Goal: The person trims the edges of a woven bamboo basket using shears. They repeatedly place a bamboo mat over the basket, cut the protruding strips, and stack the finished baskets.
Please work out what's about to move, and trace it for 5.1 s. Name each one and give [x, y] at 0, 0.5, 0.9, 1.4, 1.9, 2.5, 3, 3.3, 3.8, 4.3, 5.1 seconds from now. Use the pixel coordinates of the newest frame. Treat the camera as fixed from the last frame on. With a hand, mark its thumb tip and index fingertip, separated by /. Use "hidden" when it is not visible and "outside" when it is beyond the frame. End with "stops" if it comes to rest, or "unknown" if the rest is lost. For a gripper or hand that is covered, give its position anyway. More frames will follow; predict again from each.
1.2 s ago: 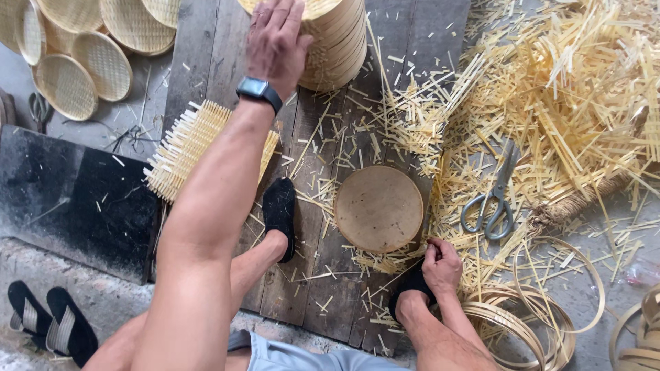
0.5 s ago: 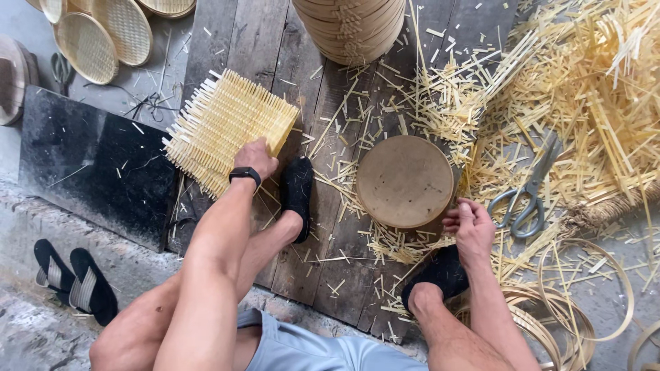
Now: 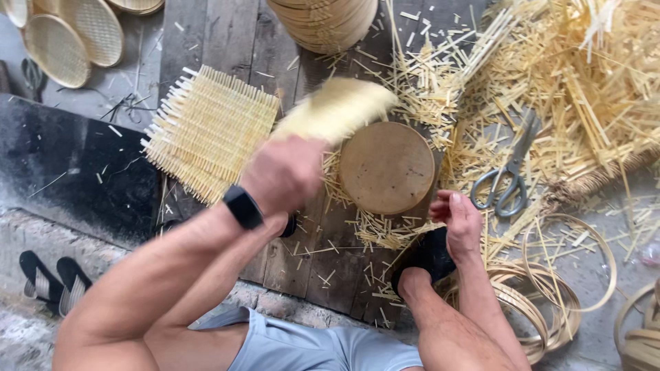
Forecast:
square woven bamboo mat: [334, 110] [400, 170] [398, 167] [423, 178] stops
thin bamboo hoop: [569, 263] [569, 263] [569, 263] [630, 266] [595, 288] [495, 227] [455, 181] [421, 165] [411, 165] [414, 171] [419, 166]
left hand: [310, 156]/[309, 159] [355, 181]/[344, 158] [349, 167]/[336, 148] [375, 140]/[364, 115] [576, 248]/[577, 256] [437, 162]/[426, 190] [379, 136]/[385, 159] [369, 150]/[369, 144] [365, 158]/[360, 153] [370, 160]/[365, 154] [380, 156]/[373, 150]
right hand: [457, 196]/[440, 192] [432, 192]/[437, 187] [462, 197]/[473, 190] [622, 289]/[627, 285] outside outside/[583, 252] [547, 205]/[522, 215] [477, 182]/[481, 175] [461, 176]/[469, 167] [467, 182]/[472, 179] [480, 179]/[487, 171]

